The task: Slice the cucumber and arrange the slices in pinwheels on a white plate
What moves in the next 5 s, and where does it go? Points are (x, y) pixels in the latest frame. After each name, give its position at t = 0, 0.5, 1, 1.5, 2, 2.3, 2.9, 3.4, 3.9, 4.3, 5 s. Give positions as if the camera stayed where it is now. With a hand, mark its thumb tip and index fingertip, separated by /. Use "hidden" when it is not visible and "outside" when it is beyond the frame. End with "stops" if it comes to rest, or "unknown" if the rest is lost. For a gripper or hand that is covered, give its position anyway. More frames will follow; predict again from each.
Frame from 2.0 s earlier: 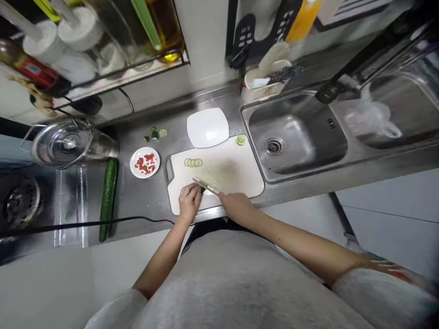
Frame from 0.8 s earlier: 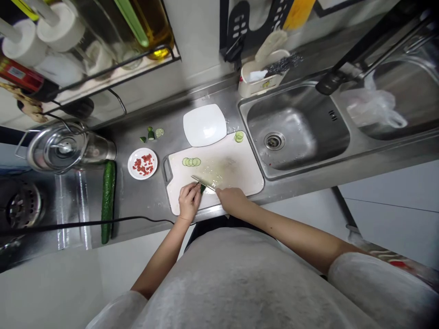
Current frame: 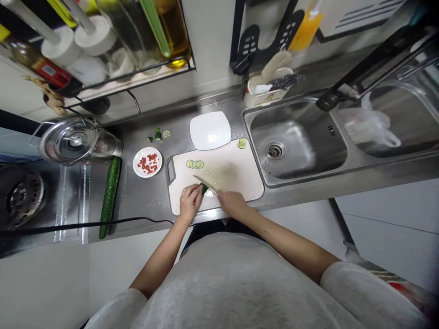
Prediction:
kitchen knife with black handle: (210, 186) (224, 183) (234, 188) (236, 182) (242, 176) (236, 178) (216, 192) (216, 195) (214, 195) (213, 193) (211, 192)
thin cucumber slice: hidden (218, 176) (220, 181) (204, 166) stops
left hand: (200, 192)/(203, 186) (198, 189)/(199, 182) (218, 179)/(219, 179) (199, 166)/(202, 165) (192, 165)/(193, 164) (194, 185)/(195, 181) (202, 194)/(204, 189) stops
right hand: (221, 198)/(221, 197) (234, 193)/(236, 186) (241, 196)/(240, 184) (249, 193)/(249, 184) (254, 190)/(252, 185) (245, 189)/(248, 187) (229, 205)/(231, 204) (228, 208)/(230, 206) (231, 208)/(229, 207) (230, 207)/(227, 206) (227, 206)/(223, 205)

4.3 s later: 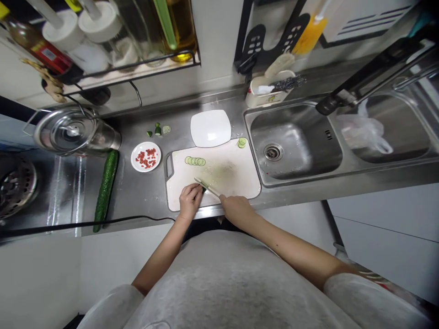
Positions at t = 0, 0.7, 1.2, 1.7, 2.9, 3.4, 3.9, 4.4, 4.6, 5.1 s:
kitchen knife with black handle: (211, 190) (209, 189) (210, 187) (210, 187) (217, 185) (233, 185) (239, 187) (240, 186) (239, 184) (230, 178)
thin cucumber slice: hidden hidden hidden hidden (214, 183) (217, 180) (215, 173) (207, 163) stops
left hand: (201, 190)/(203, 187) (201, 190)/(203, 188) (201, 190)/(204, 188) (201, 190)/(203, 187) (201, 191)/(200, 185) (213, 181)/(213, 173) (212, 172)/(213, 173) (201, 161)/(204, 161) (199, 160)/(200, 160) (199, 190)/(201, 185)
right hand: (228, 204)/(225, 204) (225, 203)/(221, 202) (224, 202)/(220, 201) (224, 202)/(220, 199) (231, 193)/(228, 187) (246, 191)/(241, 178) (256, 195)/(252, 181) (258, 195)/(254, 182) (255, 193)/(252, 182) (237, 190)/(237, 191)

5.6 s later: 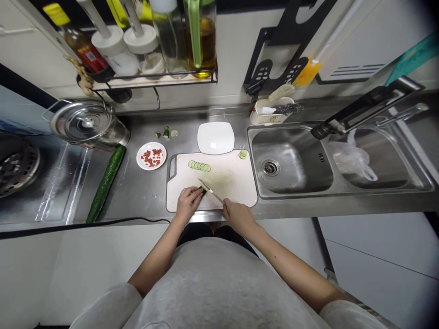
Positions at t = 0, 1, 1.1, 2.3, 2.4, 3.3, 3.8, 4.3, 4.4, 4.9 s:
kitchen knife with black handle: (214, 194) (212, 196) (212, 196) (210, 193) (209, 193) (209, 191) (208, 189) (225, 184) (230, 187) (236, 192)
short cut cucumber piece: (202, 192) (201, 194) (201, 194) (205, 190) (204, 190) (207, 188) (203, 188) (190, 193) (189, 195) (181, 204)
left hand: (201, 194)/(204, 189) (201, 193)/(203, 191) (201, 194)/(203, 191) (202, 194)/(204, 192) (201, 194)/(203, 192) (202, 194)/(204, 191) (202, 194)/(205, 190) (204, 186)/(204, 178) (212, 183)/(212, 175) (222, 183)/(222, 183)
right hand: (225, 206)/(226, 206) (227, 211)/(224, 211) (227, 211)/(224, 211) (223, 208)/(219, 207) (222, 208)/(219, 207) (221, 207)/(218, 204) (218, 201)/(218, 201) (239, 193)/(237, 181) (240, 194)/(239, 180) (248, 200)/(246, 187)

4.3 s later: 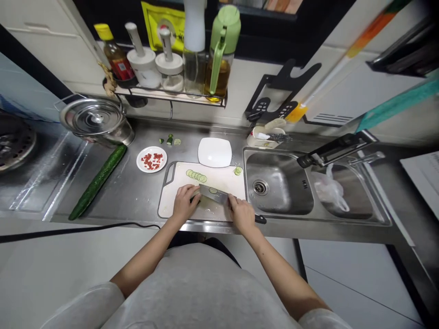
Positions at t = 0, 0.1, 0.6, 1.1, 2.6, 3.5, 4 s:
kitchen knife with black handle: (218, 196) (223, 199) (228, 205) (227, 203) (206, 206) (204, 204) (203, 203)
short cut cucumber piece: (194, 197) (193, 199) (188, 205) (188, 205) (203, 193) (206, 193) (208, 192)
thin cucumber slice: (213, 190) (213, 191) (217, 196) (206, 180) stops
left hand: (199, 195)/(200, 187) (207, 193)/(208, 186) (216, 194)/(216, 195) (204, 179)/(207, 176) (194, 202)/(196, 199) stops
right hand: (231, 206)/(230, 195) (231, 207)/(231, 194) (238, 214)/(237, 201) (240, 215)/(239, 203) (215, 219)/(214, 219) stops

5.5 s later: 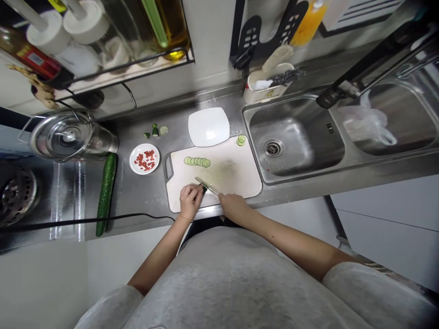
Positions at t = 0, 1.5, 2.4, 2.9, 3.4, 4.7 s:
kitchen knife with black handle: (211, 188) (213, 184) (238, 185) (243, 181) (246, 177) (244, 172)
short cut cucumber piece: (202, 189) (202, 189) (203, 190) (204, 191) (201, 191) (166, 172)
thin cucumber slice: hidden hidden (222, 180) (208, 164) stops
left hand: (201, 191)/(203, 187) (201, 191)/(203, 187) (218, 176)/(220, 175) (203, 163)/(207, 162) (205, 197)/(201, 185) (179, 179)/(169, 173)
right hand: (224, 205)/(221, 201) (226, 196)/(227, 194) (249, 194)/(245, 180) (255, 194)/(256, 182) (255, 189)/(256, 182) (251, 184)/(249, 181)

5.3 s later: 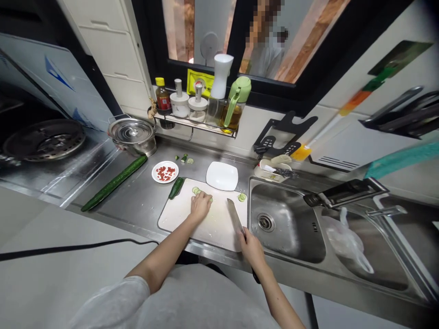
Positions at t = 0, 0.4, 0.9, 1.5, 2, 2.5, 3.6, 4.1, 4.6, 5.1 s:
kitchen knife with black handle: (236, 220) (237, 221) (236, 220) (211, 226) (209, 224) (208, 225) (210, 231) (217, 230) (212, 231) (200, 227)
thin cucumber slice: (209, 198) (210, 199) (204, 198) (196, 213) (196, 212) (196, 213) (197, 212) (186, 209) stops
left hand: (210, 201)/(212, 197) (210, 200)/(211, 198) (206, 200)/(207, 200) (191, 210)/(194, 208) (191, 211)/(195, 208) (191, 211)/(195, 208) (192, 211)/(195, 209) (181, 207)/(184, 206) stops
right hand: (240, 232)/(240, 229) (242, 232)/(241, 228) (241, 231)/(240, 229) (220, 234)/(220, 237) (217, 233)/(218, 236) (217, 234)/(217, 235) (221, 245)/(219, 245) (224, 242)/(225, 246) (219, 242)/(220, 245) (207, 236)/(208, 240)

